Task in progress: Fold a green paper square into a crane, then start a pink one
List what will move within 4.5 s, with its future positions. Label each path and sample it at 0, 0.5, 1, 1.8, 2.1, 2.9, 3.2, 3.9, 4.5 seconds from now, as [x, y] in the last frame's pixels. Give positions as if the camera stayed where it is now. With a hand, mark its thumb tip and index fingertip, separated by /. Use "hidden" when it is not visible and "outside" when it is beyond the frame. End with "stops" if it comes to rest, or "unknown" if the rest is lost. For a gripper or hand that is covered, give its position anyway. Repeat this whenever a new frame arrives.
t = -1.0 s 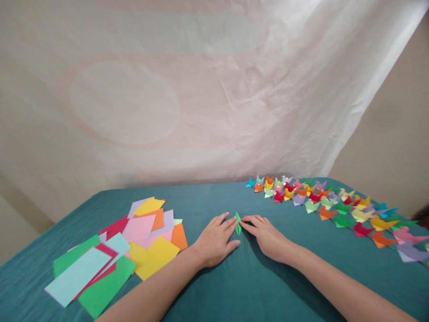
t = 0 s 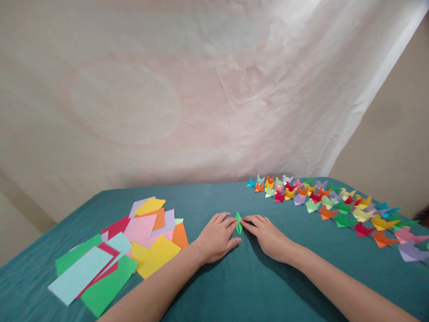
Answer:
left hand: [241, 241]/[241, 224] [241, 240]/[241, 225] [239, 239]/[240, 226] [237, 237]/[238, 224] [238, 240]/[239, 225] [237, 235]/[238, 227] [238, 236]/[239, 225] [239, 238]/[242, 230] [229, 226]/[237, 220]
right hand: [256, 234]/[239, 223] [256, 235]/[238, 224] [252, 230]/[237, 223] [249, 230]/[239, 224] [249, 229]/[238, 223] [248, 230]/[237, 225] [249, 229]/[238, 225] [246, 228]/[238, 225] [241, 230]/[236, 227]

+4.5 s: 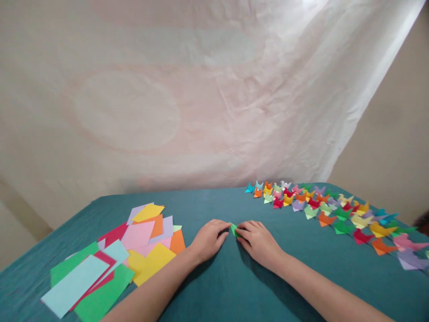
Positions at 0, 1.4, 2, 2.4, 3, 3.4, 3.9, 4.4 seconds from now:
left hand: [228, 233]/[236, 227] [240, 249]/[240, 238] [241, 250]/[240, 237] [242, 251]/[240, 241] [241, 251]/[240, 242] [233, 238]/[236, 237] [235, 242]/[239, 239] [234, 245]/[239, 241]
right hand: [240, 237]/[235, 234] [245, 232]/[237, 228] [245, 231]/[239, 230] [244, 231]/[237, 228] [244, 231]/[237, 230] [245, 234]/[239, 235] [246, 240]/[239, 240] [248, 242]/[243, 243]

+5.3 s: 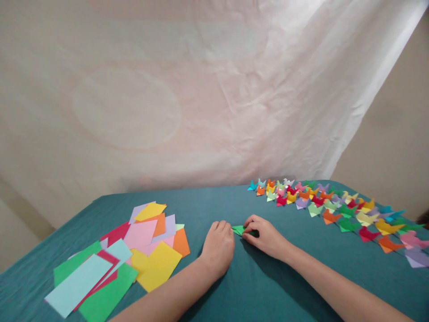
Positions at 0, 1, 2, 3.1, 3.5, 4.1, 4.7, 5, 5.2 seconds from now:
green folded paper crane: [238, 230] [242, 233] [241, 231] [242, 239] [241, 238] [242, 239] stops
left hand: [230, 240]/[233, 237] [227, 225]/[230, 221] [244, 239]/[237, 238] [247, 238]/[242, 243] [246, 237]/[241, 242] [247, 239]/[243, 245] [246, 238]/[244, 241] [246, 237]/[247, 238] [245, 236]/[246, 238]
right hand: [246, 235]/[245, 238] [242, 236]/[242, 230] [243, 229]/[246, 238] [249, 226]/[244, 228] [247, 228]/[242, 223] [247, 229]/[242, 226] [248, 231]/[245, 230] stops

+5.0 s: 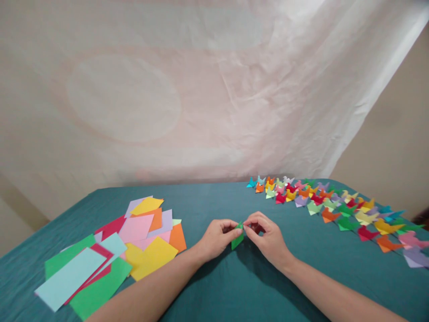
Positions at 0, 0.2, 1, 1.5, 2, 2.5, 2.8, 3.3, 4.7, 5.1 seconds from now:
left hand: [244, 233]/[245, 234] [243, 232]/[244, 234] [242, 228]/[241, 230] [242, 227]/[242, 228] [241, 225]/[242, 228] [241, 226]/[240, 230] [242, 225]/[240, 231] [242, 224]/[241, 226] stops
right hand: [246, 227]/[245, 229] [246, 227]/[245, 229] [245, 229]/[244, 232] [245, 229]/[244, 230] [243, 230]/[241, 234] [243, 231]/[242, 237] [243, 233]/[241, 238] [246, 228]/[246, 235] [248, 228]/[247, 228] [247, 228]/[247, 229]

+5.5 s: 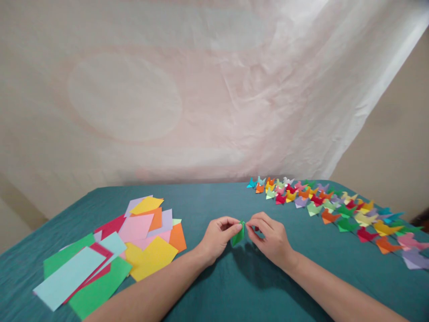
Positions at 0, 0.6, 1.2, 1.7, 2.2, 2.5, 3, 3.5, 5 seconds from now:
left hand: [244, 227]/[243, 227] [244, 227]/[243, 228] [244, 229]/[243, 229] [243, 227]/[243, 228] [241, 225]/[240, 225] [241, 225]/[240, 226] [241, 225]/[239, 219] [239, 226]/[235, 215] [246, 230]/[249, 229]

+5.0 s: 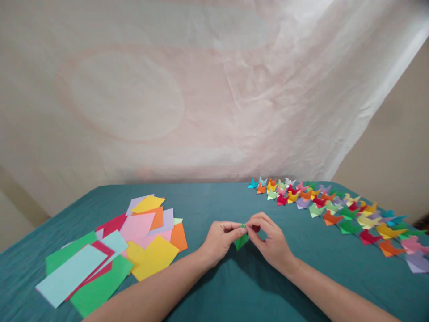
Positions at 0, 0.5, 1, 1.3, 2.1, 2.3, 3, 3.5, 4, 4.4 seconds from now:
left hand: [248, 231]/[250, 229] [248, 231]/[250, 233] [247, 230]/[249, 231] [247, 230]/[249, 232] [247, 230]/[249, 231] [247, 230]/[248, 232] [245, 226]/[247, 232] [242, 222]/[246, 230] stops

